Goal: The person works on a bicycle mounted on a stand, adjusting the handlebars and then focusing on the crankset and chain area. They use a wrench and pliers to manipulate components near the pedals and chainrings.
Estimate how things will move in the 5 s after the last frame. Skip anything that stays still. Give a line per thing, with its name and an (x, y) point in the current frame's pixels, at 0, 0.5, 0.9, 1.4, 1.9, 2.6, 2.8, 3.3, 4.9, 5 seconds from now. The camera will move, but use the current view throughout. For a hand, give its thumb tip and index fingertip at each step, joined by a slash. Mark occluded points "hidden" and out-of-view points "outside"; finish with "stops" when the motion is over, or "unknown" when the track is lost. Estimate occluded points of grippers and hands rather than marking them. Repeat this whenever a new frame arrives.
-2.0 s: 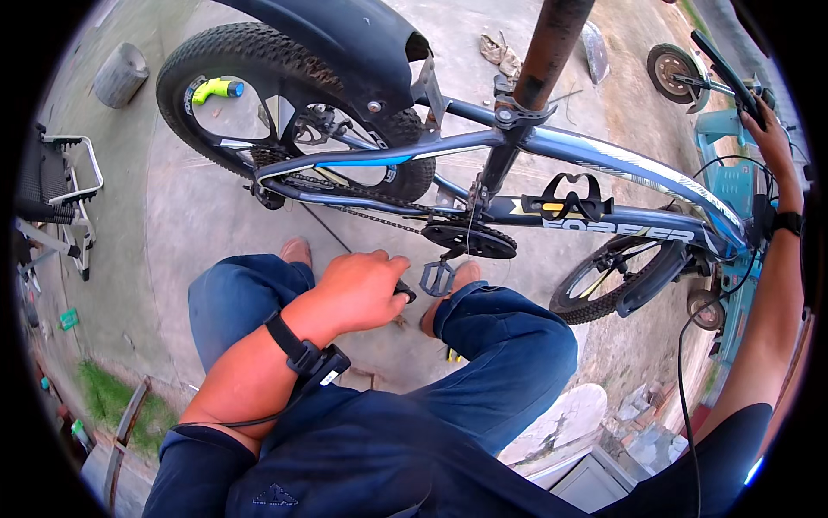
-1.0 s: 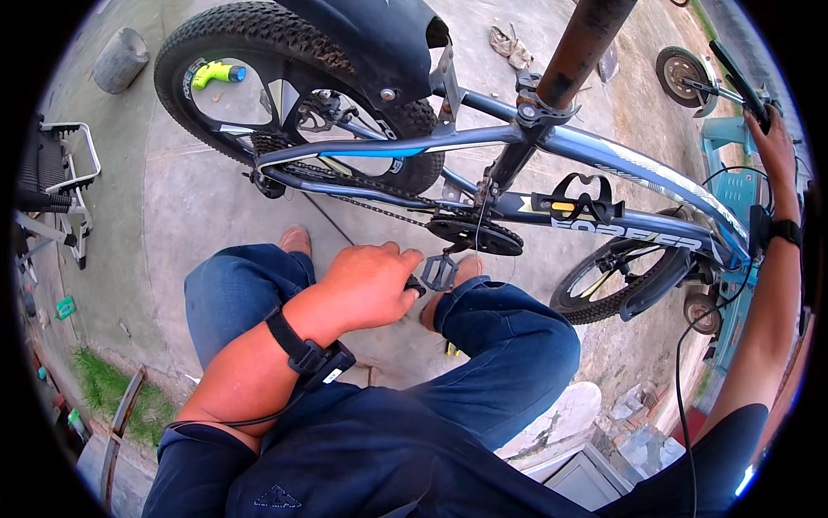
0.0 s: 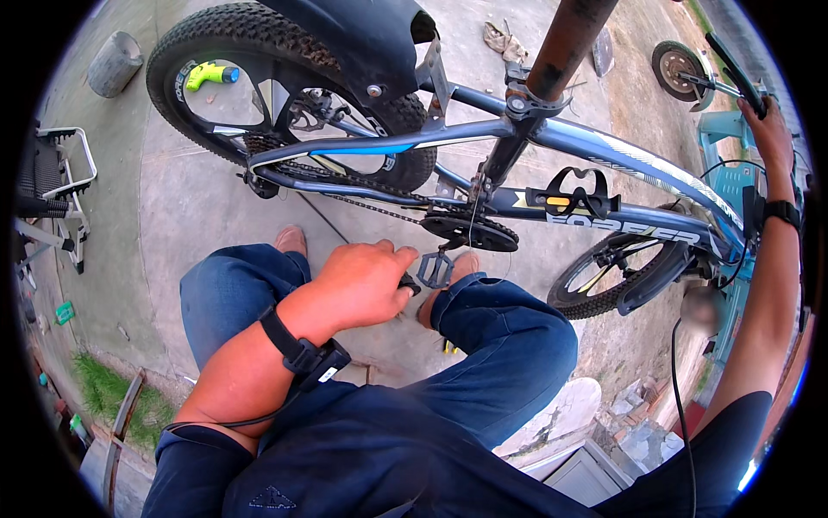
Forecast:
blue and black Forever bicycle: (517, 174) (502, 192) (525, 191) (524, 193) (524, 193) (533, 194) (537, 189) (505, 209) (531, 237) (530, 239)
black folding hex multi-tool: (409, 282) (402, 284) (399, 279) (384, 290) (361, 295) hidden hidden hidden outside outside
left hand: (405, 293)/(411, 256) (399, 295)/(405, 258) (397, 289)/(401, 251) (384, 297)/(385, 259) (360, 302)/(357, 263) unknown

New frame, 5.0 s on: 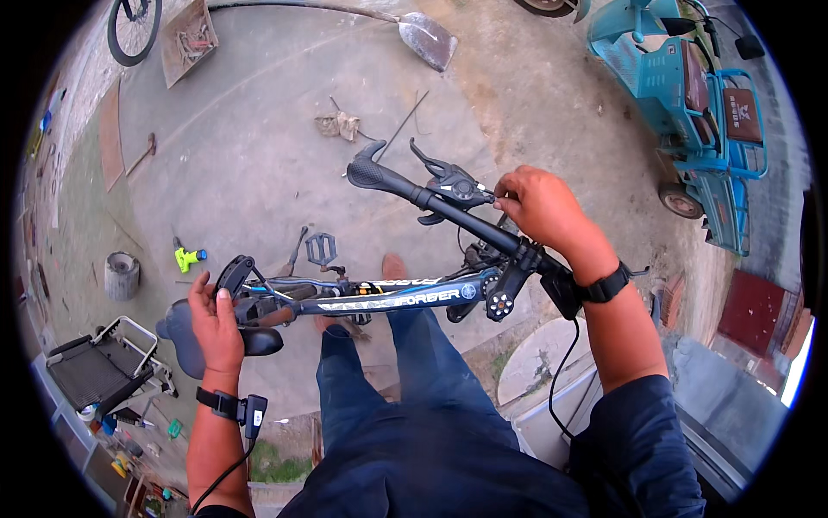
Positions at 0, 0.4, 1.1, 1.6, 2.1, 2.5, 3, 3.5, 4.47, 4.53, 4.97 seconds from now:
right hand: (502, 204)/(504, 196) (497, 206)/(500, 198) (495, 209)/(496, 197) (495, 209)/(497, 199) (452, 226)/(442, 166) (452, 230)/(430, 174) (469, 230)/(450, 166) (487, 213)/(468, 171) (460, 224)/(435, 170) (460, 224)/(431, 173) (459, 224)/(430, 176)

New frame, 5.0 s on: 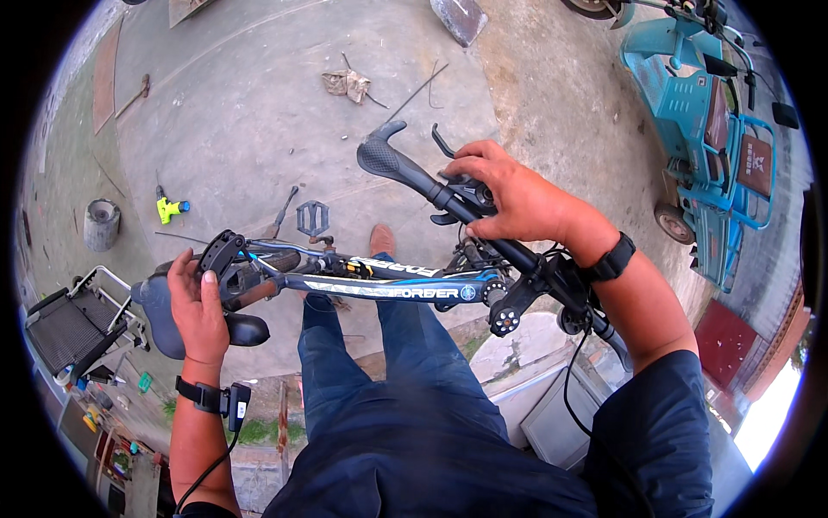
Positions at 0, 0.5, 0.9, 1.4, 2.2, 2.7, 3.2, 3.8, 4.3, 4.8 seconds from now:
right hand: (475, 227)/(452, 170) (492, 218)/(476, 165) (509, 228)/(504, 171) (433, 347)/(430, 312) (440, 213)/(430, 207) (436, 209)/(425, 199) (440, 194)/(427, 187) (426, 193)/(420, 188) (441, 219)/(433, 203) (439, 205)/(429, 195)

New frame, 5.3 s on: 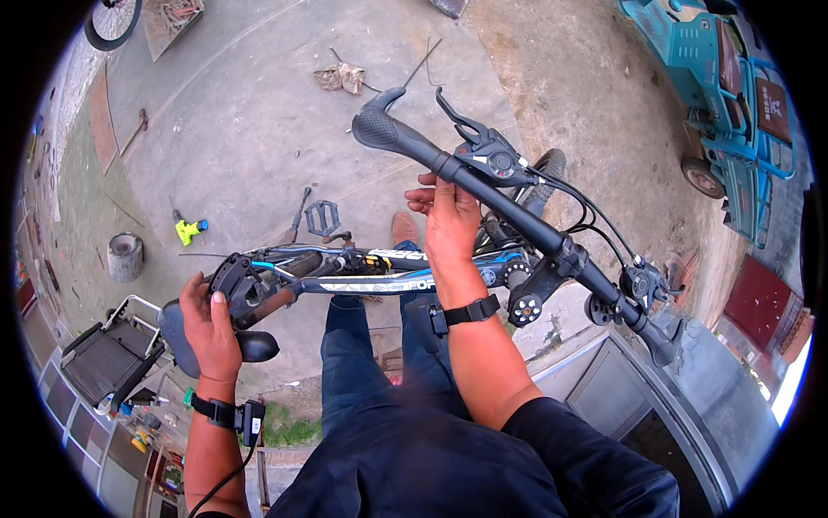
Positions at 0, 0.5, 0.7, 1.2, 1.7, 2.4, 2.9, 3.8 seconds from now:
blue and black Forever bicycle: (380, 281) (378, 282) (378, 282) (376, 282) (375, 278) (365, 273) (363, 246) (363, 246)
black folding hex multi-tool: (230, 273) (231, 273) (230, 274) (229, 273) (227, 272) (222, 264) (189, 257) (342, 375)
left hand: (214, 296)/(200, 274) (214, 294)/(200, 274) (214, 294)/(199, 273) (212, 293)/(199, 274) (211, 290)/(198, 271) (207, 283)/(194, 263) (171, 287)/(178, 257) (336, 384)/(325, 371)
right hand: (445, 169)/(428, 169) (466, 149)/(453, 147) (471, 148)/(462, 144) (506, 138)/(495, 136) (473, 151)/(459, 149) (408, 263)/(401, 253) (392, 404)/(407, 396) (421, 431)/(438, 430)

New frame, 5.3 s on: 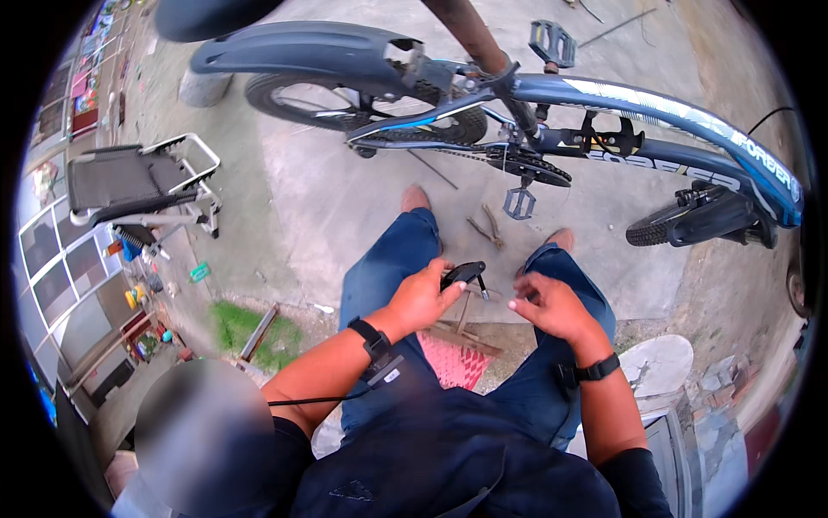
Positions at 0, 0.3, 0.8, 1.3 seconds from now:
black folding hex multi-tool: (463, 273) (474, 250) (470, 249) (482, 250)
left hand: (461, 287)/(447, 267) (470, 261)/(460, 241) (468, 257)/(461, 231) (472, 251)/(465, 226)
right hand: (512, 309)/(520, 292) (494, 273)/(502, 250) (480, 262)/(489, 239) (472, 276)/(485, 251)

